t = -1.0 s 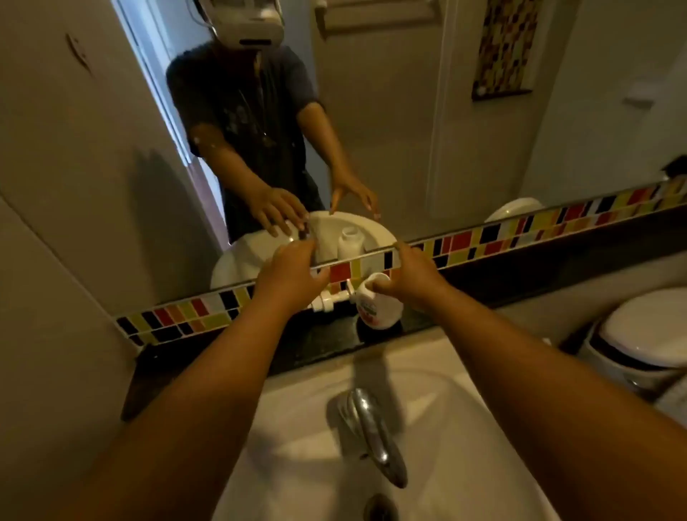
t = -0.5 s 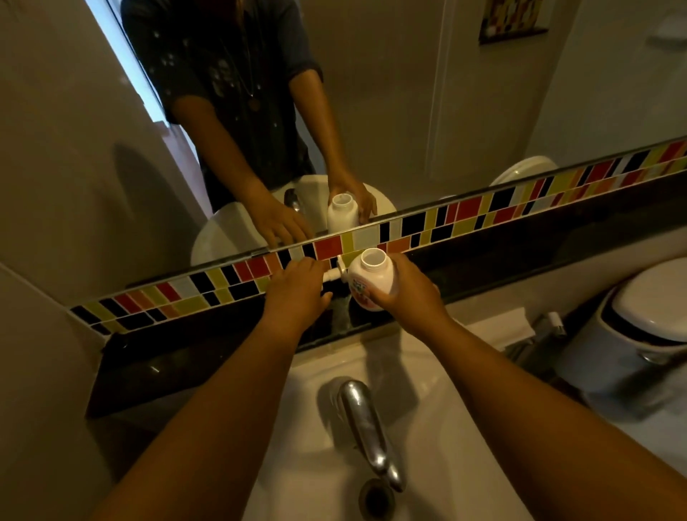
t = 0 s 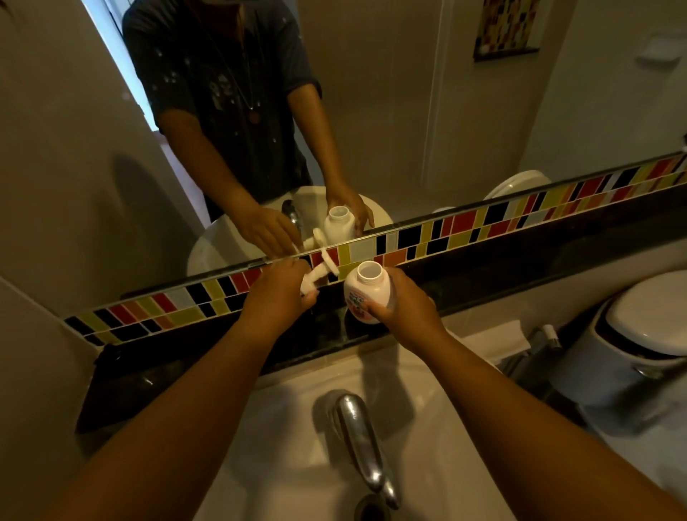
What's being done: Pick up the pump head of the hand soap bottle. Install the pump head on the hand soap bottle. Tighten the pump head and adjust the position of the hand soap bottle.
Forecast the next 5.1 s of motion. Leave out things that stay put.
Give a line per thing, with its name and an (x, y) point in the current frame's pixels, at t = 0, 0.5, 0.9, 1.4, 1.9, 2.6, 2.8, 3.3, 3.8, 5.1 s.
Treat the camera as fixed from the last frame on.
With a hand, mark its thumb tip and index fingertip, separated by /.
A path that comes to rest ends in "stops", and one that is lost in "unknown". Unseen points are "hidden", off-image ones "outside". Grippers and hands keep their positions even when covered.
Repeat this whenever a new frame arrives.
white soap pump head: (318, 273) (330, 197) (362, 241) (369, 255) (369, 257) (366, 256) (366, 257) (362, 257) stops
left hand: (317, 291)/(311, 271) (348, 211)/(327, 201) (374, 257)/(355, 244) (369, 277)/(365, 249) (383, 278)/(365, 248) (392, 270)/(359, 245) (379, 283)/(360, 248) (375, 286)/(355, 250) (366, 308)/(353, 274) (366, 304)/(351, 276)
right hand: (358, 304)/(377, 275) (357, 304)/(376, 274) (358, 303)/(376, 275) (360, 304)/(378, 274) (361, 304)/(378, 273) (360, 306)/(376, 274) (359, 304)/(376, 274) (360, 307)/(371, 274) (352, 285)/(355, 257) (354, 285)/(358, 257)

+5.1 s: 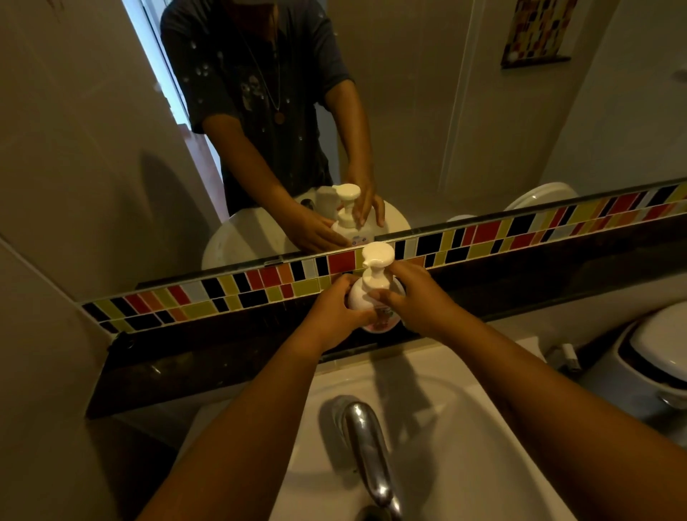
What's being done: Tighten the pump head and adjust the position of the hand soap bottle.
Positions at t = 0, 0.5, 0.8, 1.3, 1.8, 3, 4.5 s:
left hand: (381, 311)/(367, 280) (379, 311)/(367, 280) (383, 308)/(367, 280) (382, 312)/(368, 280) (379, 309)/(368, 281) (369, 298)/(365, 284) (366, 312)/(357, 275)
right hand: (371, 291)/(376, 262) (368, 287)/(377, 259) (379, 299)/(386, 270) (369, 314)/(384, 266) (369, 292)/(376, 269) (360, 281)/(380, 265) (372, 306)/(375, 274)

